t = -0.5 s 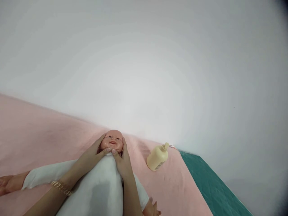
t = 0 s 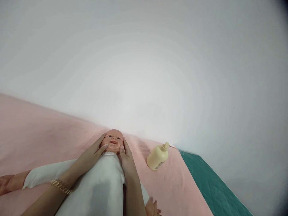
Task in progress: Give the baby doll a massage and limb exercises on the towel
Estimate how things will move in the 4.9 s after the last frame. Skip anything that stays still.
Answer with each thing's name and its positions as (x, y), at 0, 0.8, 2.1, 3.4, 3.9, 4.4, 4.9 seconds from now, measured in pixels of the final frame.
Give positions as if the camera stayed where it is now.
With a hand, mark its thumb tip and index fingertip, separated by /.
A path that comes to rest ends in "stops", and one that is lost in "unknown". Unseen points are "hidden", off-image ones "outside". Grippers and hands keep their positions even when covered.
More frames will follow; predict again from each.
left hand: (107, 142)/(106, 133) (110, 146)/(106, 134) (110, 145)/(107, 133) (111, 147)/(109, 133) (111, 145)/(108, 134) (107, 142)/(107, 133) unknown
right hand: (121, 145)/(123, 138) (113, 148)/(123, 137) (114, 147)/(124, 137) (114, 148)/(124, 137) (114, 147)/(124, 137) (121, 144)/(123, 137) (123, 143)/(123, 137)

